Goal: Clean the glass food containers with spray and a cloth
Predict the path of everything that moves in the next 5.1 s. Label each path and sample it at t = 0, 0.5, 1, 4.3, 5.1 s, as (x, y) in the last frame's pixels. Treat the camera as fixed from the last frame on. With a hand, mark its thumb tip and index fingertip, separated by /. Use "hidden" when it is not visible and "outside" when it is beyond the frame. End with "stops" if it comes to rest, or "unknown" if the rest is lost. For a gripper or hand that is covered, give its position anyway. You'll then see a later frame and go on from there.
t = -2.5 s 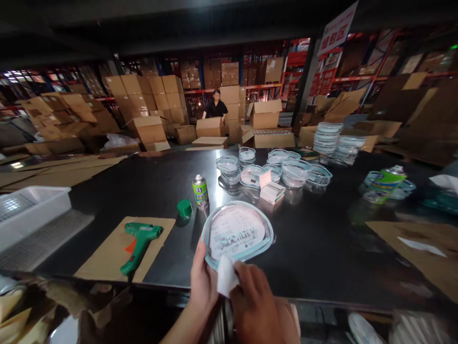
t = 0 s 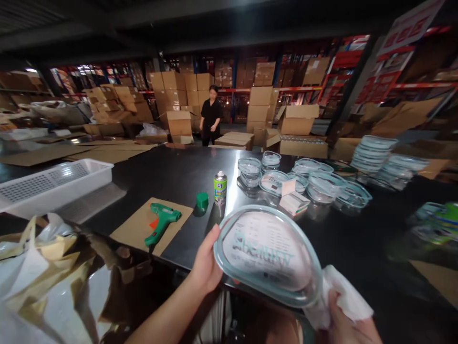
oval glass container with teal-rimmed lid: (267, 254) (248, 244) (257, 270) (265, 325) (249, 319)
white cleaning cloth: (342, 294) (343, 301) (343, 294) (280, 265) (309, 270)
left hand: (219, 224)/(236, 221) (220, 225)/(234, 234) (216, 239)/(233, 228) (259, 262)/(267, 289) (266, 262)/(275, 267)
right hand: (322, 283)/(326, 279) (310, 285)/(313, 276) (310, 279)/(311, 264) (271, 265)/(268, 262) (283, 267)/(287, 264)

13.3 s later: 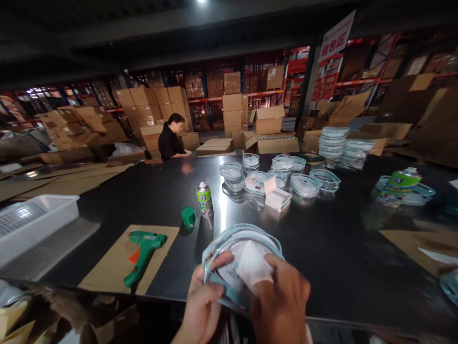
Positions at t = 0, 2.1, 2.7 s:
oval glass container with teal-rimmed lid: (240, 263) (250, 259) (280, 265)
white cleaning cloth: (254, 265) hidden (363, 292)
left hand: (221, 287)/(223, 256) (217, 256)/(220, 252) (244, 272)/(245, 249)

